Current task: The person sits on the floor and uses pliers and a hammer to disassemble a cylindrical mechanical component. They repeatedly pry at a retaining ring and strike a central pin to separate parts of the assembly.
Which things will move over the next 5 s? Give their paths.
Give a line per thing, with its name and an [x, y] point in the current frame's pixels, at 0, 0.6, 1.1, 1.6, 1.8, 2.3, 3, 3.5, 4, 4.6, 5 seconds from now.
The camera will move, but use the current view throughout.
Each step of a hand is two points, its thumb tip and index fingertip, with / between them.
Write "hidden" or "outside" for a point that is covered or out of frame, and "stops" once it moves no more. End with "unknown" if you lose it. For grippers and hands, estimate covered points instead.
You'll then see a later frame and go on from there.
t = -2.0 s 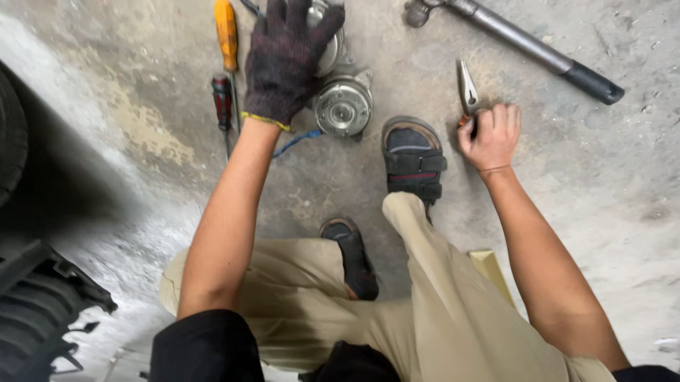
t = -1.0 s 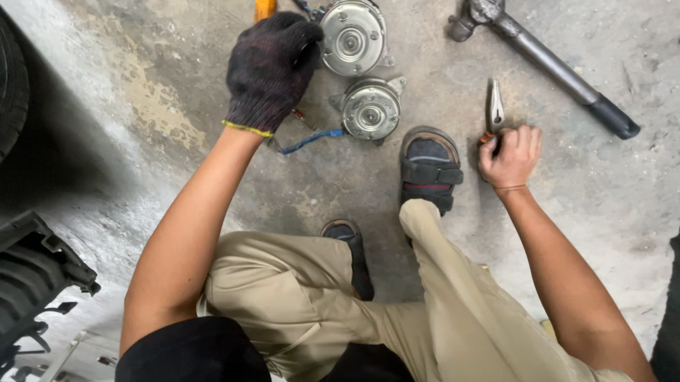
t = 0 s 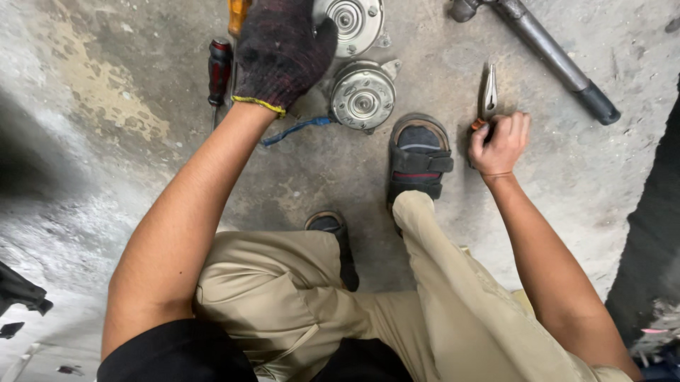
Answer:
round metal motor with black cable: [350, 21] [350, 21] [350, 21] [350, 21] [350, 21] [350, 21] outside [328, 17] [375, 105] [351, 93] [348, 94]
left hand: [331, 27]/outside [342, 21]/outside [380, 37]/outside [399, 21]/outside [403, 29]/outside [388, 38]/outside [379, 23]/outside [392, 49]/outside [450, 143]/[396, 55] [428, 127]/[368, 48] [423, 137]/[355, 40]
right hand: [485, 120]/[493, 113] [488, 119]/[498, 112] [494, 112]/[505, 108] [502, 113]/[513, 110] [504, 115]/[517, 111] [500, 118]/[515, 119] [498, 116]/[512, 116] stops

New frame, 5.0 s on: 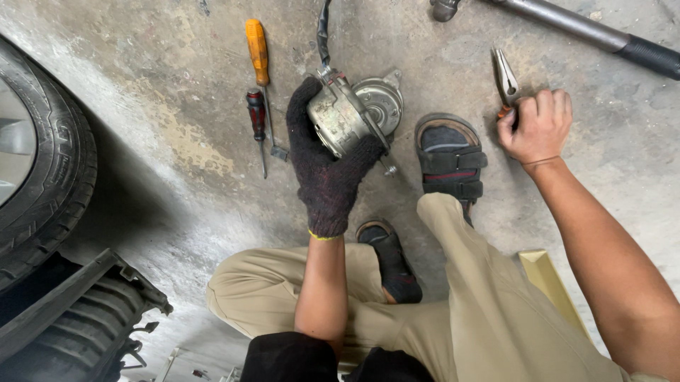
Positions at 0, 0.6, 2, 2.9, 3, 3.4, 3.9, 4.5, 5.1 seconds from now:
left hand: [382, 144]/[316, 84] [396, 143]/[327, 92] [367, 152]/[312, 89] [332, 151]/[323, 112] [335, 150]/[331, 126] [356, 163]/[338, 134] [333, 140]/[331, 115] [320, 122]/[329, 103] [303, 115]/[329, 97]

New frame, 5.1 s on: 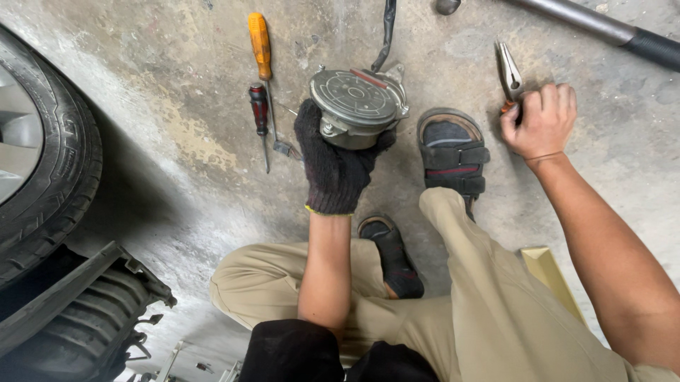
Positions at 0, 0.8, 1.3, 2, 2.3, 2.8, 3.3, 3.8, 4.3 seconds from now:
round metal motor with black cable: [355, 104] [357, 103] [374, 112] [384, 119] [382, 119] [335, 17] [342, 23] [335, 46] [335, 46]
round metal motor with blue wire: [394, 85] [394, 85] [394, 85] [394, 85] [394, 85] [394, 85] [394, 85] [326, 114] [312, 142]
left hand: [310, 104]/[336, 86] [318, 107]/[342, 97] [384, 136]/[359, 70] [395, 136]/[374, 75] [399, 137]/[370, 74] [361, 30]/outside [363, 21]/[330, 17] [325, 114]/[308, 92] [354, 174]/[357, 93]
right hand: [513, 103]/[525, 103] [514, 103]/[526, 104] [407, 181]/[391, 67] [406, 172]/[389, 87] [409, 168]/[384, 86] [438, 123]/[434, 77] [379, 145]/[370, 88] [377, 146]/[350, 91] [397, 162]/[371, 131]

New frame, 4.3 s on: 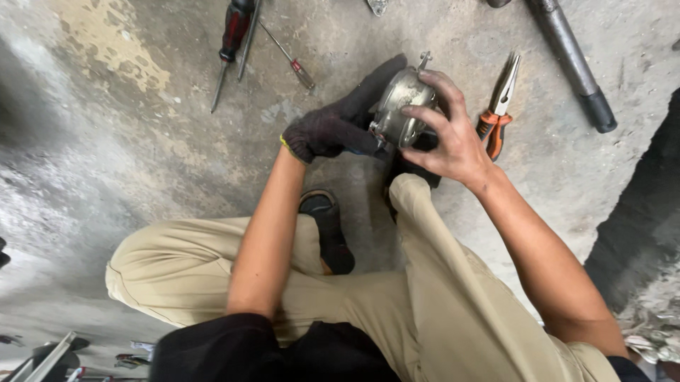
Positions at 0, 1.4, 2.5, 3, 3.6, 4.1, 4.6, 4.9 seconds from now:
round metal motor with blue wire: [406, 108] [443, 106] [408, 57] [421, 63] [425, 84] [375, 127] [434, 113] [435, 113]
orange-handled needle-nose pliers: [498, 106] [498, 106] [498, 106] [507, 105] [510, 136] [496, 145] [496, 156] [490, 173]
left hand: [373, 150]/[401, 62] [393, 81]/[396, 46] [444, 89]/[396, 32] [447, 102]/[414, 41] [433, 121]/[419, 53] [341, 141]/[340, 96] [402, 181]/[411, 90] [403, 180]/[407, 89]
right hand: [403, 147]/[405, 109] [416, 155]/[431, 87] [468, 106]/[511, 77] [482, 130]/[523, 121] [510, 157]/[523, 128] [482, 162]/[487, 142] [501, 185]/[509, 123] [512, 194]/[519, 135]

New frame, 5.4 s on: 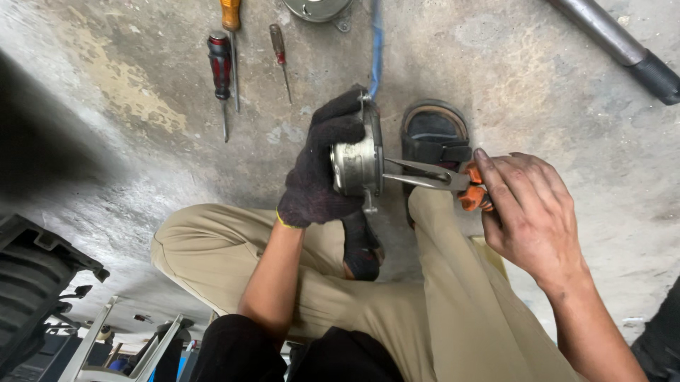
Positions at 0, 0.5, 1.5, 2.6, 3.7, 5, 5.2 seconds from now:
round metal motor with blue wire: [357, 155] [376, 142] [416, 89] [416, 93] [415, 95] [407, 97] [406, 98]
orange-handled needle-nose pliers: [460, 181] [478, 167] [483, 115] [491, 106] [496, 101] [502, 100] [503, 98]
left hand: [365, 189]/[357, 133] [379, 175]/[388, 128] [418, 116]/[434, 58] [416, 120]/[437, 68] [418, 122]/[437, 72] [418, 125]/[425, 88] [416, 125]/[424, 88]
right hand: [501, 203]/[480, 152] [510, 189]/[496, 140] [499, 150]/[492, 96] [516, 141]/[520, 107] [531, 126]/[527, 104] [536, 132]/[536, 79] [539, 137]/[533, 76]

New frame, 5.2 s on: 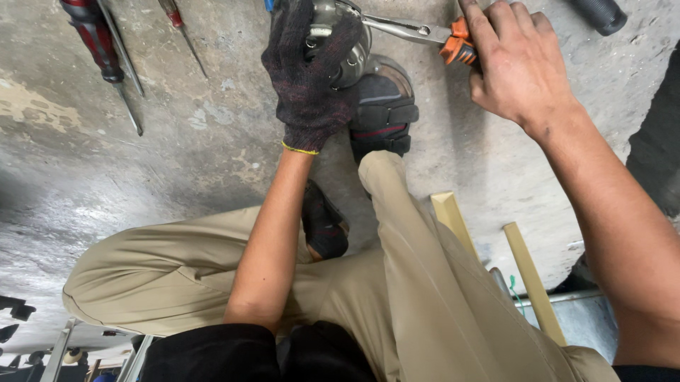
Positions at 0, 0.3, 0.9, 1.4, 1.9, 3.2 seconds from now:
round metal motor with blue wire: [334, 44] [334, 43] [317, 59] [327, 44] [334, 21] [337, 15]
orange-handled needle-nose pliers: [445, 37] [446, 42] [436, 79] [433, 63] [433, 34] [454, 28]
left hand: [352, 78]/[351, 26] [354, 75]/[353, 28] [342, 85]/[293, 52] [344, 75]/[319, 23] [336, 71]/outside [344, 66]/outside
right hand: [486, 77]/[475, 1] [483, 78]/[470, 7] [476, 89]/[470, 34] [464, 98]/[463, 19] [463, 73]/outside [473, 76]/[486, 4]

